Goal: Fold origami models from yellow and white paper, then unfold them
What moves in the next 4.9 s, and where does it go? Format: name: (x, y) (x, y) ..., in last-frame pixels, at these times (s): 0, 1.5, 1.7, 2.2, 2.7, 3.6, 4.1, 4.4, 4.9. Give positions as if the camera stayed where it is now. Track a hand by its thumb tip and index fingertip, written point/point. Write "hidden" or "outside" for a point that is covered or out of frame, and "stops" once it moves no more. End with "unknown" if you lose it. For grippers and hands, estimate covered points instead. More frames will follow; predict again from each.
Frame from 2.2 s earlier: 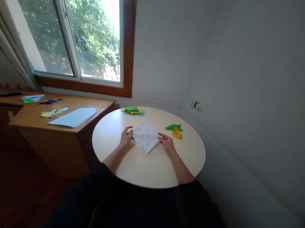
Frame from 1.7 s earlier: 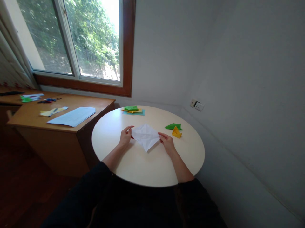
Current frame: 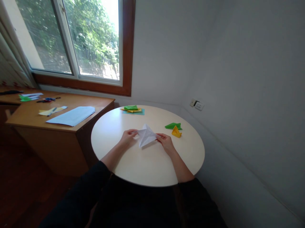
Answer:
white origami paper: (146, 136) (147, 133) (147, 134) (147, 137) (147, 137) (148, 138) (141, 130) (138, 129) (141, 132)
left hand: (139, 132)/(139, 131) (146, 139)/(141, 126) (146, 138)/(142, 126) (145, 138)/(146, 129) (144, 137)/(147, 134) (145, 137)/(146, 135) (137, 129)/(138, 130) (135, 129)/(136, 131) (137, 129)/(139, 130)
right hand: (156, 136)/(155, 134) (155, 137)/(156, 135) (154, 137)/(156, 136) (153, 139)/(154, 137) (153, 139)/(154, 136) (156, 136)/(155, 133) (156, 135)/(156, 133) (150, 146)/(145, 142) (151, 149)/(147, 146)

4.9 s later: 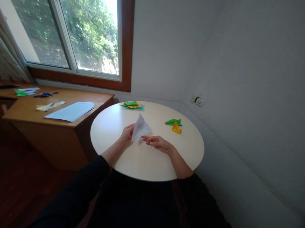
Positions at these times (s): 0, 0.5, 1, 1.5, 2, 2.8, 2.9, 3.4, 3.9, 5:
white origami paper: (141, 128) (142, 127) (143, 129) (144, 131) (144, 132) (143, 134) (143, 134) (143, 136) (142, 135) (143, 132)
left hand: (137, 125)/(138, 126) (138, 126)/(139, 127) (139, 126)/(139, 128) (141, 128)/(140, 129) (142, 129)/(140, 129) (139, 132)/(143, 128) (139, 132)/(143, 129) (140, 131)/(142, 131) (142, 132)/(141, 131) (142, 134)/(141, 125)
right hand: (150, 144)/(146, 142) (154, 136)/(150, 134) (154, 135)/(150, 131) (155, 135)/(151, 131) stops

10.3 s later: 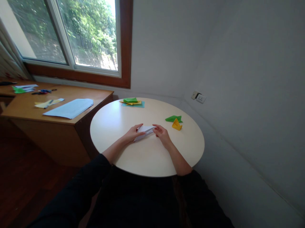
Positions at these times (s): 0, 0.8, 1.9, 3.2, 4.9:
white origami paper: (145, 130) (145, 130) (145, 130) (143, 139) (146, 133)
left hand: (146, 132)/(143, 124) (146, 133)/(143, 124) (146, 132)/(143, 124) (145, 132)/(145, 134) (144, 130)/(142, 130)
right hand: (153, 130)/(152, 125) (153, 130)/(151, 126) (151, 132)/(150, 129) (150, 132)/(149, 132) (154, 128)/(154, 127)

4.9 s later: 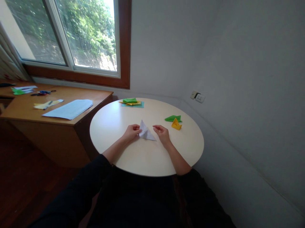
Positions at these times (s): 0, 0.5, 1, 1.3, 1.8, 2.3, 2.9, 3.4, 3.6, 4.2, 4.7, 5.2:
white origami paper: (145, 132) (146, 123) (146, 120) (145, 118) (145, 116) (145, 116) (146, 116) (146, 115) (145, 115) (147, 114) stops
left hand: (143, 130)/(142, 130) (142, 126)/(142, 123) (142, 121)/(143, 120) (141, 119)/(142, 118) (141, 115)/(142, 115) (142, 116)/(143, 115) (147, 119)/(145, 118) (145, 118)/(145, 118) (143, 116)/(144, 117) (145, 118)/(147, 114) (146, 117)/(146, 115) (145, 116)/(145, 118)
right hand: (154, 128)/(153, 127) (146, 129)/(148, 120) (151, 126)/(147, 122) (150, 122)/(147, 119) (148, 120)/(146, 118) (148, 118)/(147, 118) (149, 116)/(149, 117) (149, 115)/(149, 116) (148, 117)/(148, 115) (149, 116)/(149, 114) (149, 116)/(151, 117) (151, 115)/(151, 116)

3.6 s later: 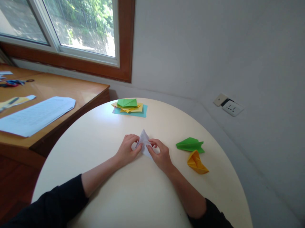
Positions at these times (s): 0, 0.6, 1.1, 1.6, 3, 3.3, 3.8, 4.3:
left hand: (141, 143)/(141, 144) (143, 147)/(147, 140) (144, 147)/(145, 143) (143, 144)/(143, 147) (139, 139)/(135, 137) (141, 139)/(139, 136) stops
right hand: (149, 146)/(148, 142) (150, 145)/(151, 142) (151, 144)/(153, 148) (153, 143)/(154, 146) (149, 151)/(145, 149) (146, 151)/(141, 145) stops

